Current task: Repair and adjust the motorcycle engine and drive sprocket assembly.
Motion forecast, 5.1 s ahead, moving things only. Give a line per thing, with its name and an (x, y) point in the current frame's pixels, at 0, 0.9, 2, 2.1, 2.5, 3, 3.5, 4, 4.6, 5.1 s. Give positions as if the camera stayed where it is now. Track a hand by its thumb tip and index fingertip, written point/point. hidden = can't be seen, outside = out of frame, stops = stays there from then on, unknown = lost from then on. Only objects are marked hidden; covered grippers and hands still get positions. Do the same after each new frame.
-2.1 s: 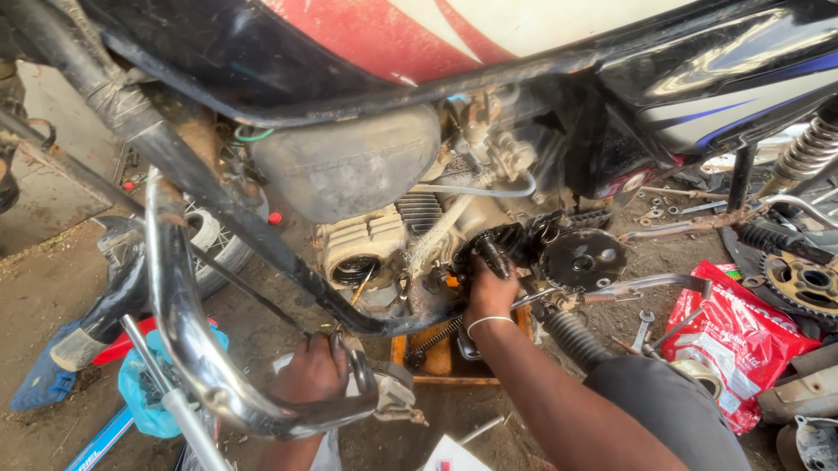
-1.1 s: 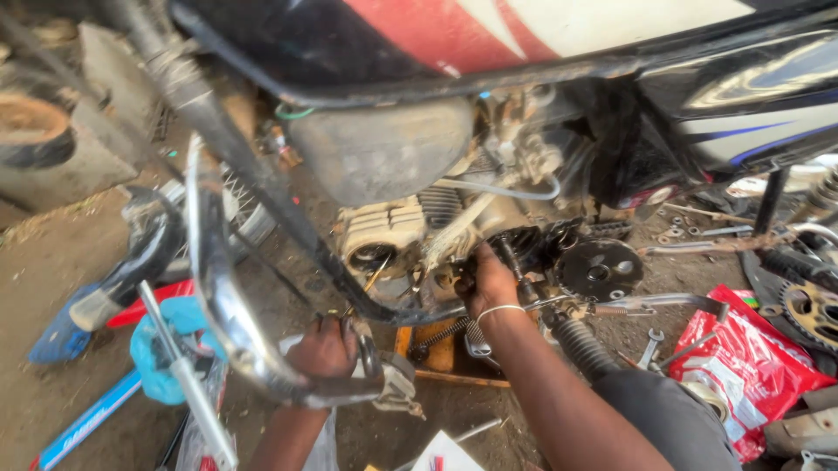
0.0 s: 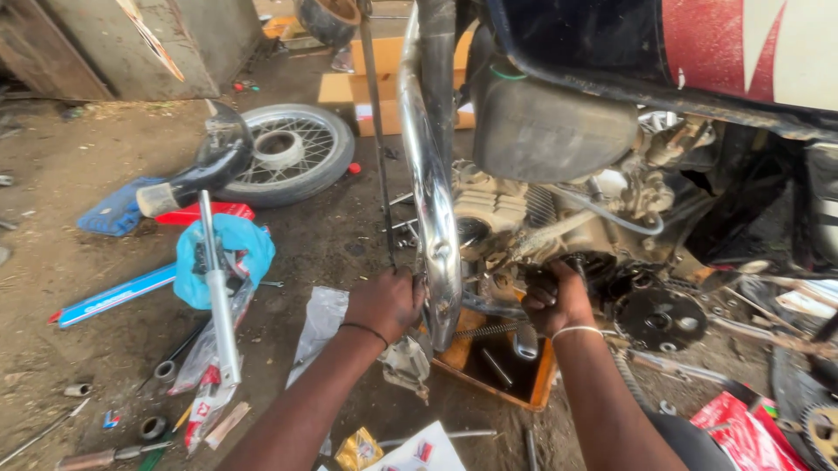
right hand: (553, 260)/(553, 277) (535, 264)/(526, 277) (485, 309)/(484, 293) (473, 279)/(469, 267) (466, 251)/(456, 251) (474, 255)/(466, 251) (461, 262)/(454, 252) (458, 264)/(444, 263) (458, 258)/(453, 252) (461, 264)/(457, 254)

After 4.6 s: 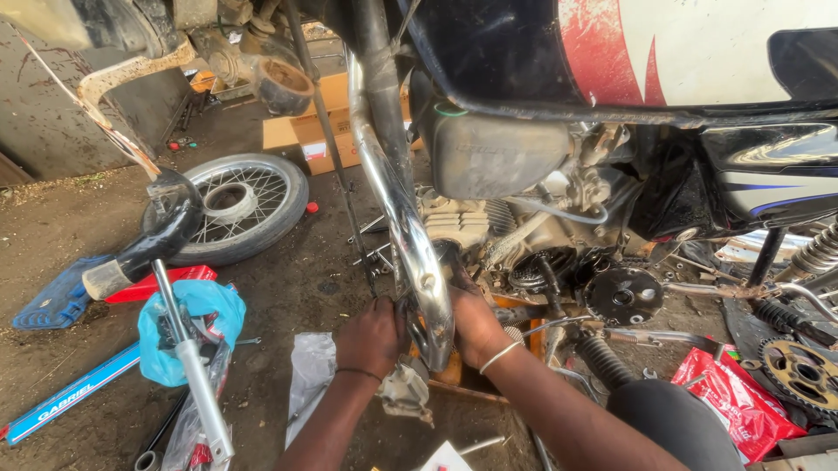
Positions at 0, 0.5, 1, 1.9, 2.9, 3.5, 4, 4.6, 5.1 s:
left hand: (400, 305)/(388, 315) (398, 304)/(386, 326) (394, 323)/(393, 324) (404, 304)/(392, 301) (385, 284)/(386, 284) (388, 314)/(388, 317) (393, 317)/(393, 312) stops
right hand: (432, 280)/(426, 274) (435, 284)/(429, 275) (426, 282)/(439, 272) (430, 284)/(433, 272) (425, 300)/(447, 269) (447, 309)/(440, 303) (420, 297)/(450, 265) (443, 246)/(413, 263) (447, 273)/(433, 276)

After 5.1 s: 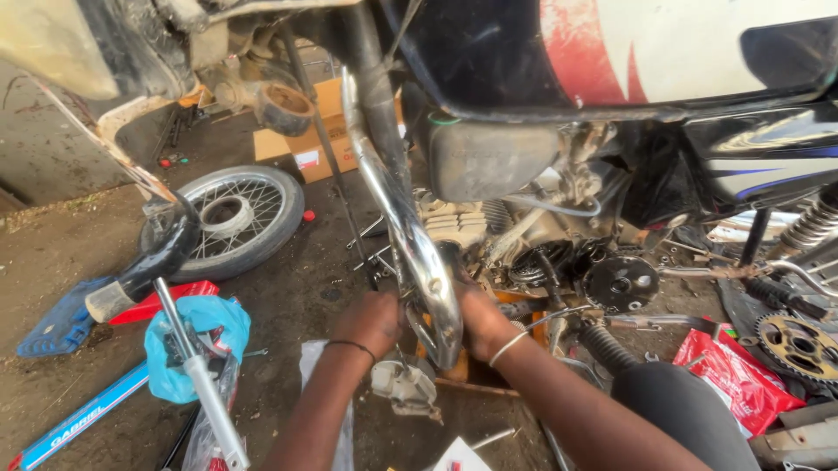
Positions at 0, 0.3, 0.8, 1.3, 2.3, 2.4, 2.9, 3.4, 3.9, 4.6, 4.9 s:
green-handled screwdriver with brass-coloured shaft: hidden (390, 299) hidden hidden (401, 305) (403, 303) (388, 315) (374, 326) (373, 326) (365, 329) (366, 333)
left hand: (396, 320)/(391, 317) (374, 325)/(376, 325) (390, 324)/(389, 322) (388, 322)/(386, 320) (381, 318)/(379, 315) (385, 325)/(384, 326) (397, 320)/(397, 314) (403, 315)/(400, 323) (419, 324)/(396, 305) (407, 314)/(393, 304) (399, 319)/(389, 310)
right hand: (444, 273)/(431, 276) (451, 264)/(428, 280) (447, 272)/(425, 295) (437, 288)/(424, 293) (442, 287)/(437, 301) (445, 284)/(438, 299) (437, 287)/(426, 290) (435, 290)/(426, 296) (437, 292)/(424, 293) (444, 291)/(433, 304) (444, 294)/(438, 303)

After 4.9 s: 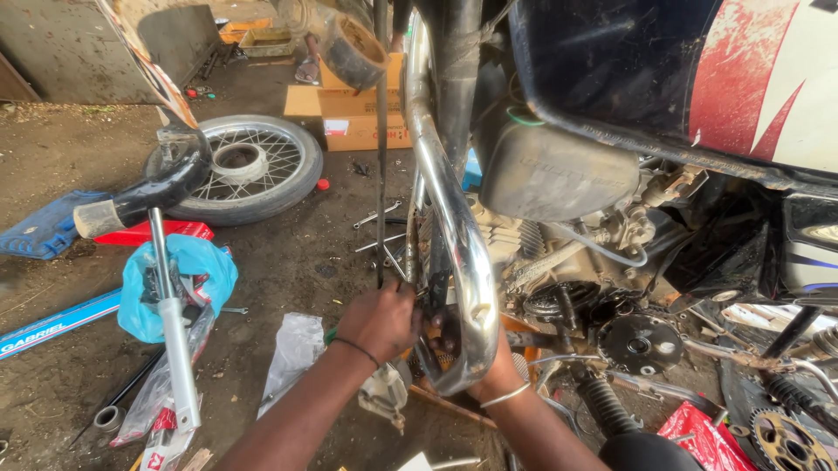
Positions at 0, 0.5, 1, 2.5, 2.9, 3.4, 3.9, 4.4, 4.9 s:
left hand: (408, 314)/(399, 301) (417, 326)/(402, 334) (417, 325)/(406, 330) unknown
right hand: (462, 300)/(453, 307) (459, 300)/(449, 301) (458, 297)/(446, 301) (461, 300)/(449, 294) (468, 308)/(483, 266) (468, 288)/(463, 264) (505, 309)/(500, 289) (539, 306)/(533, 297) (549, 294)/(542, 288)

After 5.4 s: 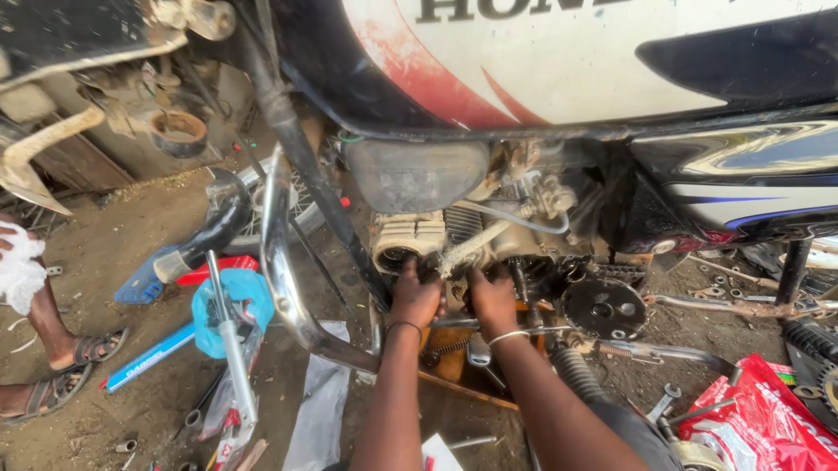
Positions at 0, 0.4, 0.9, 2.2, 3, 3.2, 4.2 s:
green-handled screwdriver with brass-coloured shaft: hidden hidden hidden outside outside outside (313, 283)
left hand: (439, 284)/(411, 257) (431, 276)/(416, 261) (426, 273)/(406, 257) outside outside outside (301, 307)/(300, 301)
right hand: (473, 273)/(494, 277) (479, 277)/(491, 276) (467, 280)/(478, 275) (494, 294)/(489, 303) (473, 301)/(476, 307) (465, 290)/(477, 299) (471, 261)/(472, 279)

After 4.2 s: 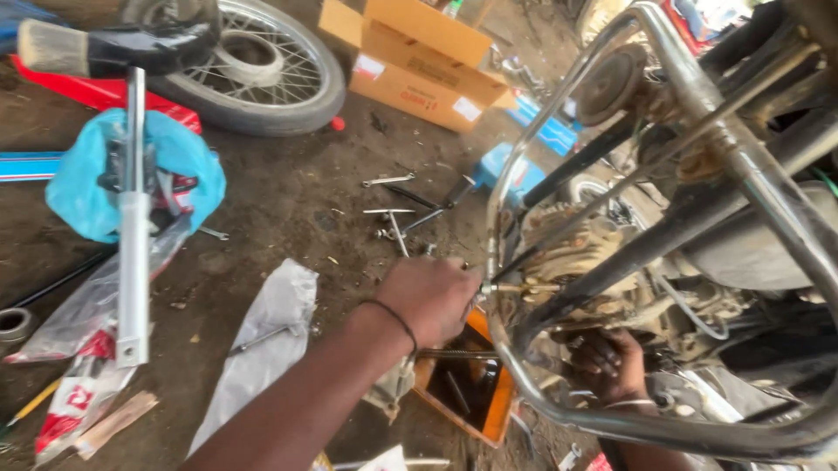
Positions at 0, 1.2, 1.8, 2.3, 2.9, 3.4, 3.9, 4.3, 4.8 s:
left hand: (463, 307)/(457, 296) (462, 316)/(475, 291) (480, 283)/(469, 273) (491, 292)/(467, 280) (492, 296)/(485, 298) (497, 276)/(472, 264) (518, 284)/(504, 286) (517, 297)/(503, 296) (508, 309)/(494, 307)
right hand: (606, 324)/(602, 344) (602, 329)/(606, 348) (594, 326)/(602, 348) (610, 330)/(622, 355) (609, 327)/(616, 354) (607, 323)/(619, 354) (606, 321)/(618, 351) (593, 328)/(594, 346) (603, 333)/(600, 338)

